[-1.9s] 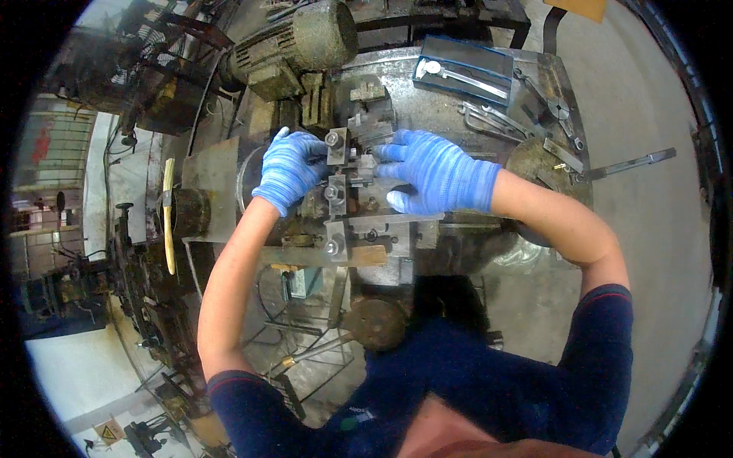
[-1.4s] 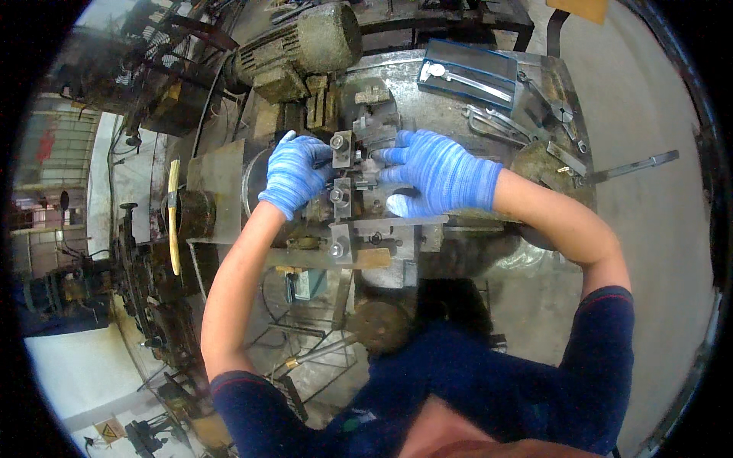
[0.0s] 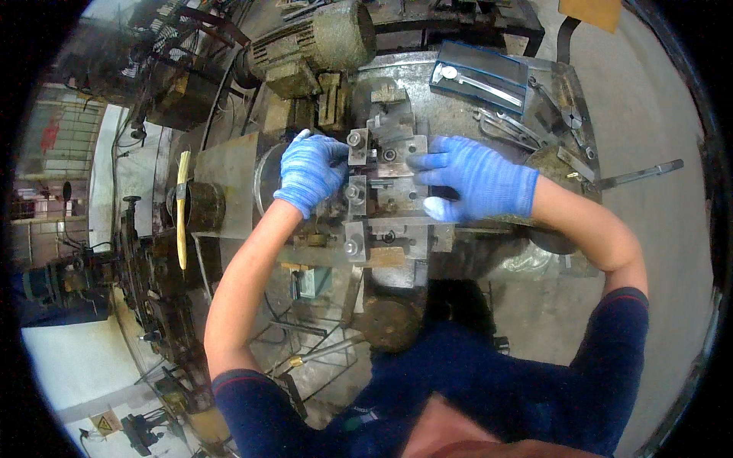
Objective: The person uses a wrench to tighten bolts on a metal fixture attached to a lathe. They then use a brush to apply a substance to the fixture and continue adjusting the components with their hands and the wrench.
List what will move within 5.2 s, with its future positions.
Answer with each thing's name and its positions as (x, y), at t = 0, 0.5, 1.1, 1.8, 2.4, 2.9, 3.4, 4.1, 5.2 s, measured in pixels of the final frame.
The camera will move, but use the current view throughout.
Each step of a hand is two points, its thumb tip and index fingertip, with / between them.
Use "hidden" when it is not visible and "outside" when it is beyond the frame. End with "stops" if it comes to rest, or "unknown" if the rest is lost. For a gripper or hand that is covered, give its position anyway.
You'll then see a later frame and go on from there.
green metal lathe tool bit: (345, 161) (344, 161) (338, 163) (326, 152) (318, 155) (319, 160) hidden hidden (411, 218)
left hand: (342, 166)/(341, 154) (341, 164)/(341, 152) (338, 166)/(337, 154) (338, 163)/(335, 153) (323, 166)/(326, 153) (327, 169)/(334, 143) (316, 193)/(322, 159) (329, 217)/(323, 184) (406, 238)/(401, 229)
right hand: (434, 207)/(424, 181) (419, 182)/(433, 169) (441, 160)/(440, 174) (592, 126)/(596, 143) (570, 135)/(575, 144) (568, 135)/(576, 139) (534, 134)/(528, 125) (520, 83)/(531, 95) (521, 116)/(531, 111)

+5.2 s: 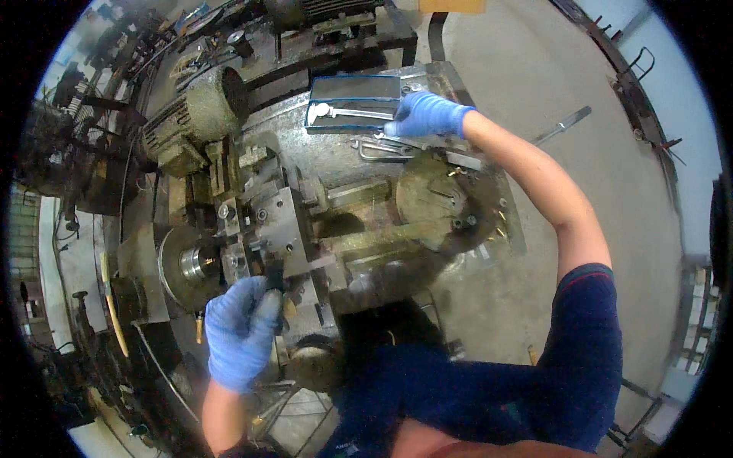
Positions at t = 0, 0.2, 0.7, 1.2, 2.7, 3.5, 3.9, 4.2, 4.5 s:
green metal lathe tool bit: (275, 275) (253, 278) (254, 268) hidden hidden (255, 247) (255, 247) (247, 247) (244, 249)
left hand: (274, 294)/(271, 287) (256, 297)/(245, 282) (256, 278)/(248, 267) (253, 278)/(242, 268) (271, 279)/(259, 266) (255, 270)/(251, 261) (256, 270)/(253, 252) (252, 273)/(237, 232) (252, 276)/(235, 235)
right hand: (388, 133)/(401, 123) (377, 159)/(384, 152) (372, 145)/(378, 137) (413, 151)/(426, 138) (412, 161)/(412, 151) (406, 161)/(407, 147) (406, 163)/(406, 145) (401, 164)/(412, 147) (400, 148)/(410, 139)

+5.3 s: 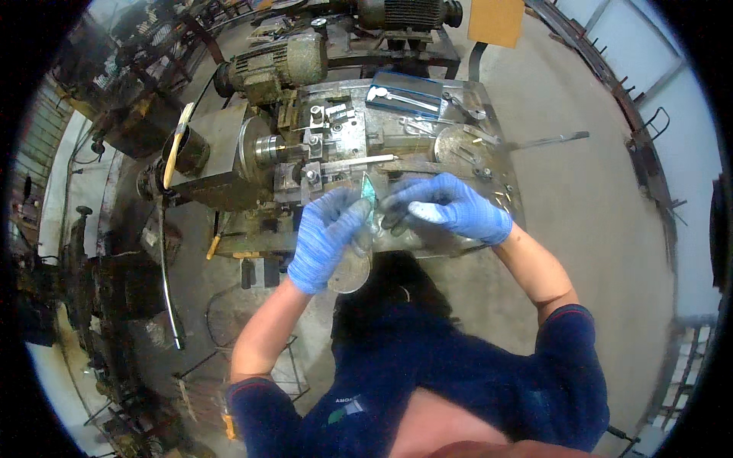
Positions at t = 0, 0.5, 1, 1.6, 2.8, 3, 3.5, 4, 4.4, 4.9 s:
green metal lathe tool bit: (368, 192) (361, 212) (381, 220) (380, 223) (392, 230) (389, 227) (383, 192) (299, 121) (326, 123) hidden
small thin metal shim: (386, 206) (379, 231) (386, 222) (386, 229) (395, 228) (406, 235) (407, 179) (368, 119) (337, 120) hidden
left hand: (363, 202)/(369, 200) (361, 228)/(362, 217) (378, 231)/(382, 226) (377, 240)/(384, 228) (375, 221)/(380, 219) (370, 219)/(374, 214) (368, 185)/(369, 181) (292, 126)/(292, 114) (310, 132)/(318, 119) (320, 140)/(318, 121)
right hand: (411, 210)/(387, 201) (389, 241)/(379, 236) (387, 220)/(387, 243) (394, 234)/(391, 247) (398, 265)/(403, 241) (412, 241)/(403, 236) (416, 169)/(401, 187) (363, 113)/(375, 130) (342, 112)/(363, 136) (340, 113)/(360, 135)

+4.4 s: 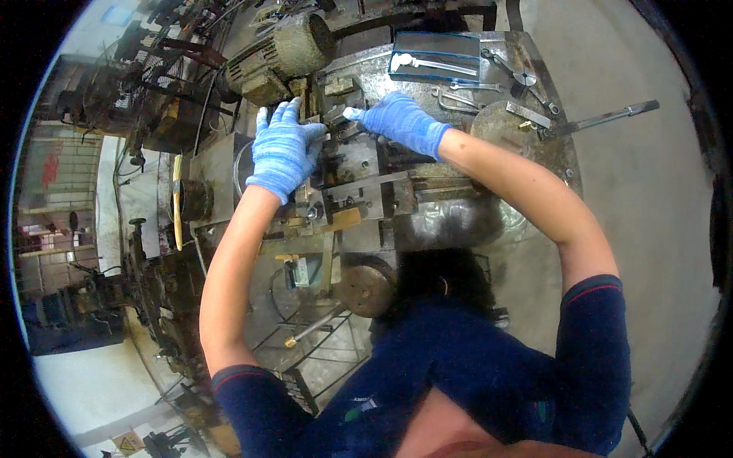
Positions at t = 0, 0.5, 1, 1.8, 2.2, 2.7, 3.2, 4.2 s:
green metal lathe tool bit: (329, 129) hidden hidden (331, 133) (337, 134) (335, 132) (341, 134) (327, 145)
left hand: (312, 145)/(320, 126) (329, 148)/(324, 124) (327, 146)/(322, 122) (322, 145)/(323, 127) (320, 148)/(323, 126) (323, 144)/(324, 127) (324, 144)/(325, 133) (308, 185)/(302, 167)
right hand: (343, 114)/(380, 133) (339, 118)/(375, 133) (331, 122)/(366, 123) (338, 147)/(355, 137) (362, 153)/(352, 131) (362, 157)/(347, 138) (386, 157)/(361, 135) (393, 155)/(361, 135)

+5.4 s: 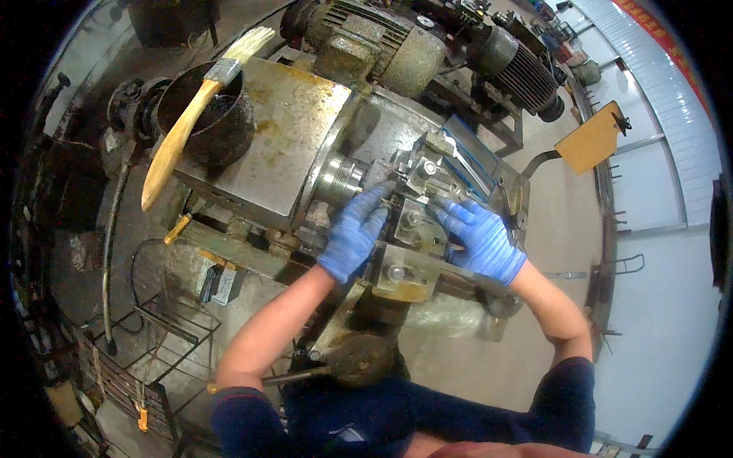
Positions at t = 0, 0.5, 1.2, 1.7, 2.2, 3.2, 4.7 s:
green metal lathe tool bit: (409, 194) (413, 196) (412, 196) (407, 194) (409, 195) (401, 185) (389, 184)
left hand: (384, 211)/(389, 187) (383, 212)/(387, 190) (383, 213)/(387, 191) (379, 211)/(383, 188) (379, 211)/(381, 191) (376, 185)/(383, 166) (366, 187)/(369, 173)
right hand: (454, 244)/(434, 208) (453, 247)/(439, 213) (456, 246)/(435, 214) (431, 240)/(422, 203) (429, 236)/(426, 202) (419, 232)/(409, 201) (432, 220)/(430, 195)

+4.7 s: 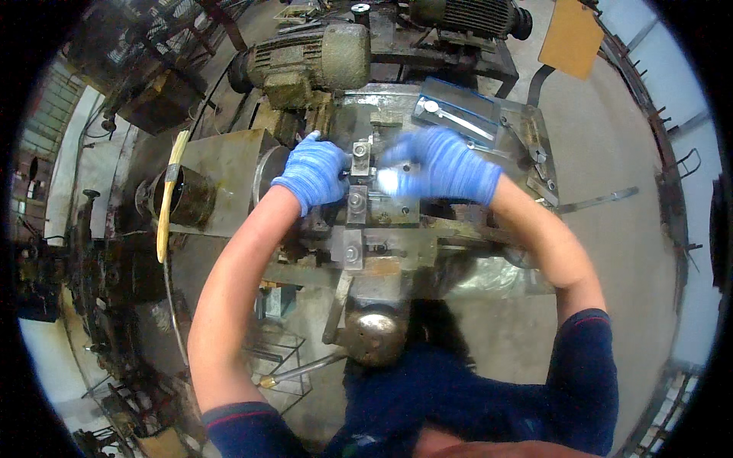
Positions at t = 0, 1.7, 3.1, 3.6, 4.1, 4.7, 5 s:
long flat steel lathe lever: (598, 200) (598, 200) (598, 200) (598, 200) (598, 200) (603, 223) (603, 235)
left hand: (339, 185)/(340, 172) (346, 180)/(343, 171) (333, 158)/(338, 138) (284, 346)/(287, 320) (255, 357)/(265, 356) (248, 357)/(257, 360) (244, 358)/(251, 357)
right hand: (390, 193)/(391, 170) (379, 203)/(384, 186) (379, 205)/(381, 184) (389, 205)/(390, 185) (581, 194)/(586, 173) (602, 227)/(610, 213) (602, 240)/(611, 228)

